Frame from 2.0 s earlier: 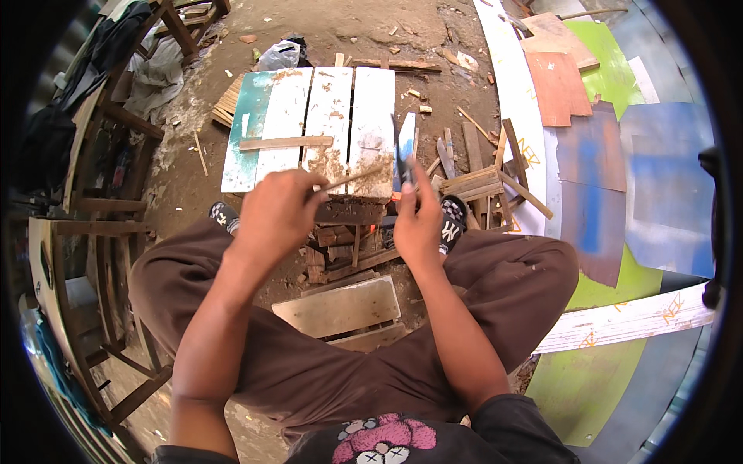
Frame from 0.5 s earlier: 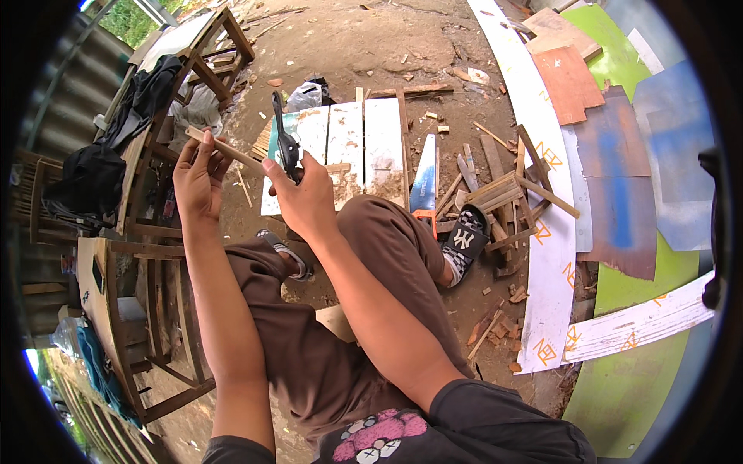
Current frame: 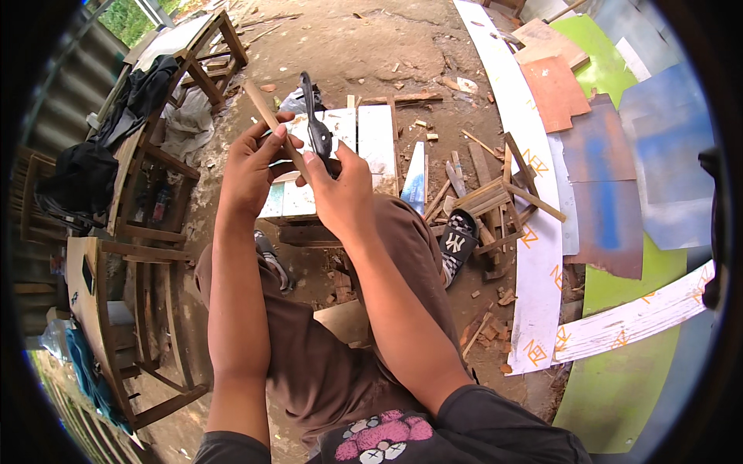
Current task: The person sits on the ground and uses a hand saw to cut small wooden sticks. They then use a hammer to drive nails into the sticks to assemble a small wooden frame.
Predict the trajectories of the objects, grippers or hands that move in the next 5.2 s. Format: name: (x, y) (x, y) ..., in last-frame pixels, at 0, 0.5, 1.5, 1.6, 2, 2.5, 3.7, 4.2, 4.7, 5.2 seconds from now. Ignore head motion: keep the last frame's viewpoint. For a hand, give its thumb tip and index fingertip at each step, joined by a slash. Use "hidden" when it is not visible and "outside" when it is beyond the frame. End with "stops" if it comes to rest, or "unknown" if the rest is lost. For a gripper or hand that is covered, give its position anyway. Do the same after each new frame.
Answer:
black metal spokeshave: (317, 128) (313, 168) (317, 163) (326, 164) (351, 153) (373, 162) (353, 206) (341, 202) (360, 208) (375, 187)
thin wooden stick: (274, 125) (289, 150) (290, 233) (294, 233) (297, 205) (302, 197) (331, 207) (324, 202) (336, 203) (348, 205)
left hand: (281, 127)/(291, 119) (297, 168)/(307, 159) (287, 244)/(296, 229) (290, 247)/(300, 233) (268, 230)/(272, 216) (244, 200)/(273, 196) (317, 192)/(328, 195) (309, 187)/(323, 195) (313, 180)/(327, 195) (360, 195)/(358, 194)
right hand: (309, 156)/(311, 157) (309, 190)/(309, 188) (297, 189)/(313, 192) (306, 185)/(320, 190) (326, 176)/(334, 179) (352, 181)/(354, 186) (354, 218)/(358, 196) (346, 222)/(351, 200) (360, 224)/(369, 208) (371, 213)/(385, 196)

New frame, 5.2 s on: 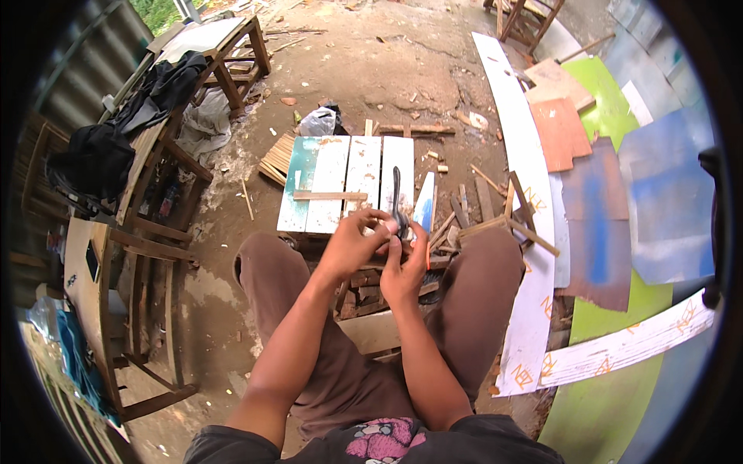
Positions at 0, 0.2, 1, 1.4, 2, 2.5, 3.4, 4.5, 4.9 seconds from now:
black metal spokeshave: (399, 216) (417, 219) (398, 211) (403, 212) (396, 208) (375, 197) (376, 132) (449, 132) (421, 144)
thin wooden stick: (374, 230) hidden hidden hidden hidden hidden (359, 197) (369, 173) (355, 169)
left hand: (387, 222)/(383, 220) (415, 241)/(413, 233) (404, 215)/(391, 234) (407, 215)/(392, 233) (396, 208)/(390, 224) (374, 193)/(368, 215) (379, 130)/(367, 149) (374, 126)/(386, 144) (336, 122)/(353, 134)
right hand: (394, 239)/(407, 224) (417, 243)/(429, 221) (497, 281)/(495, 261) (511, 329)/(506, 325) (486, 317)/(469, 315) (485, 300)/(465, 299) (542, 224)/(515, 203) (439, 136)/(436, 142) (406, 162)/(409, 166)

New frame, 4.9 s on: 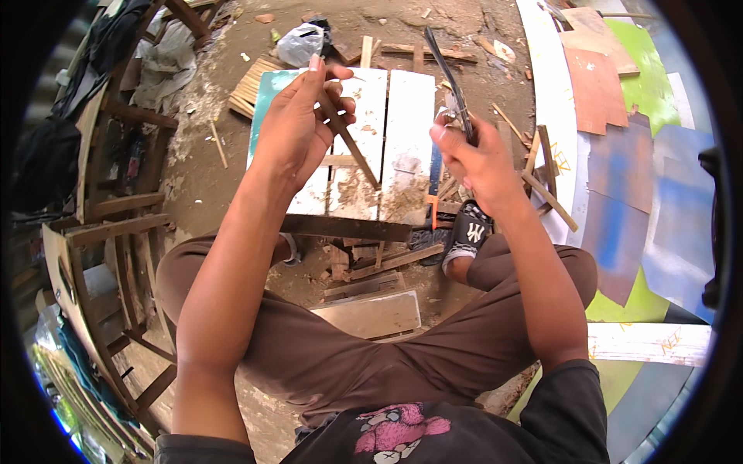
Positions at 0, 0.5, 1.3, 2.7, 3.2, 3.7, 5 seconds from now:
black metal spokeshave: (456, 102) (413, 138) (506, 167) (426, 228) (408, 201) (392, 201) (405, 211)
thin wooden stick: (347, 137) (323, 134) (358, 204) (368, 213) (375, 226) (381, 231) (380, 237)
left hand: (313, 61)/(343, 77) (279, 90)/(305, 89) (346, 195)/(349, 194) (344, 210)/(347, 207) (346, 222)/(355, 209) (365, 234)/(361, 226) (348, 255)/(355, 244)
right hand: (431, 130)/(434, 131) (380, 181)/(381, 171) (497, 180)/(489, 166) (442, 220)/(401, 220) (412, 209)/(413, 203) (398, 223)/(408, 208) (398, 224)/(405, 212)

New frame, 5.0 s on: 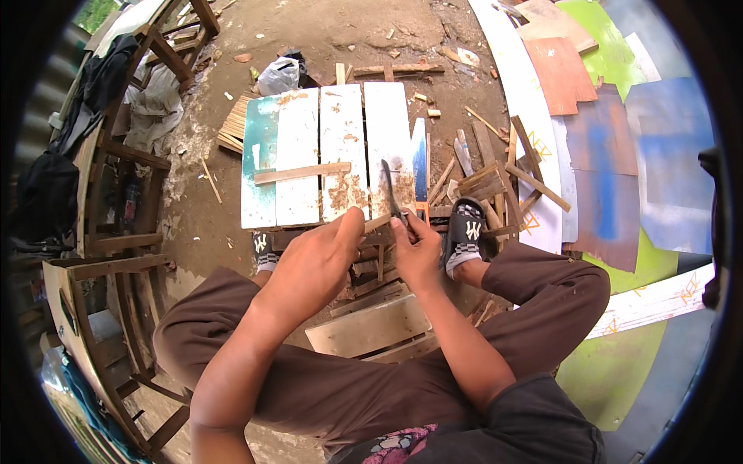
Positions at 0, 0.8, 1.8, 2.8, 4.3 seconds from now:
black metal spokeshave: (396, 209) (391, 207) (386, 212) (407, 207) (397, 169)
thin wooden stick: (374, 224) (373, 222) (365, 222) (342, 205) (429, 157)
left hand: (346, 247)/(350, 233) (339, 248)/(347, 230) (338, 233)/(334, 224) (303, 210)/(299, 214) (380, 161)/(415, 158)
right hand: (391, 222)/(396, 211) (389, 223)/(395, 208) (389, 229)/(392, 214) (419, 216)/(406, 211) (510, 182)/(498, 171)

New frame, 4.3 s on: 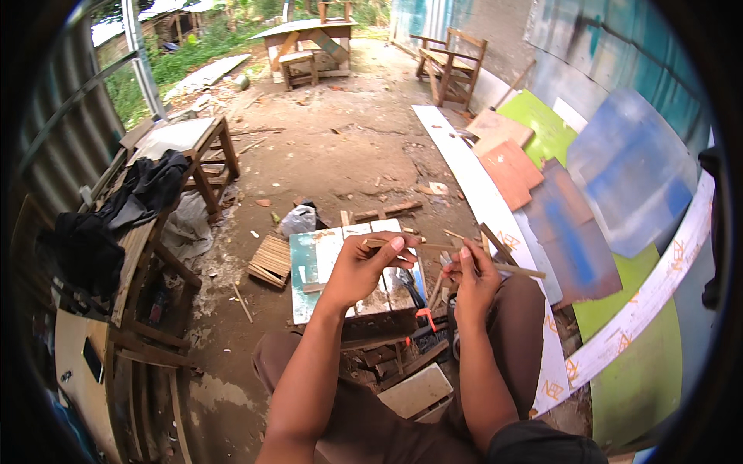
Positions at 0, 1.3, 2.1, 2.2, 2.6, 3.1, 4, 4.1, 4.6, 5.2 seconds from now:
thin wooden stick: (420, 245) (405, 259) (342, 215) (326, 209) (268, 232) (302, 244) (346, 277) stops
small slatted wooden frame: hidden (478, 298) (484, 242) (485, 211) (408, 225) (338, 274) (344, 282) stops
left hand: (402, 241)/(414, 241) (404, 245)/(404, 254) (321, 214)/(339, 220) (307, 216)/(326, 216) (272, 258)/(266, 245) (296, 269)/(298, 270) (314, 288)/(312, 282) (310, 290)/(306, 285) (311, 295)/(305, 294) (309, 295)/(306, 296)
right hand: (467, 250)/(460, 249) (491, 301)/(507, 288) (497, 245)/(502, 238) (500, 219)/(506, 211) (442, 222)/(446, 219) (361, 267)/(365, 269) (373, 256)/(373, 258) (373, 259)/(373, 260) (372, 260)/(374, 259) (377, 261)/(379, 263)

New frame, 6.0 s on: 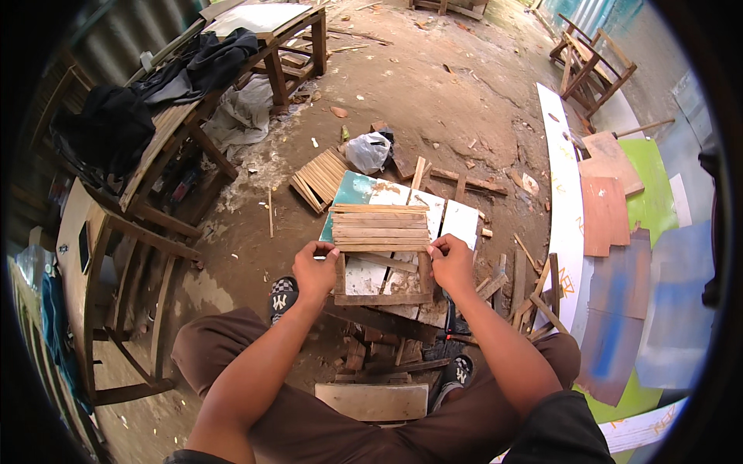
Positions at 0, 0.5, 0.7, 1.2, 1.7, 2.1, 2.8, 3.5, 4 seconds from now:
left hand: (335, 250)/(330, 249) (343, 229)/(321, 220) (370, 224)/(342, 202) (446, 262)/(430, 219) (460, 369)/(467, 345) (422, 365)/(414, 353) (415, 363)/(406, 362) stops
right hand: (430, 248)/(432, 251) (462, 226)/(463, 226) (518, 222)/(521, 214) (581, 287)/(584, 279) (508, 344)/(513, 337) (452, 363)/(454, 352) (447, 350)/(451, 339) (450, 338)/(458, 333) (455, 347)/(464, 334)

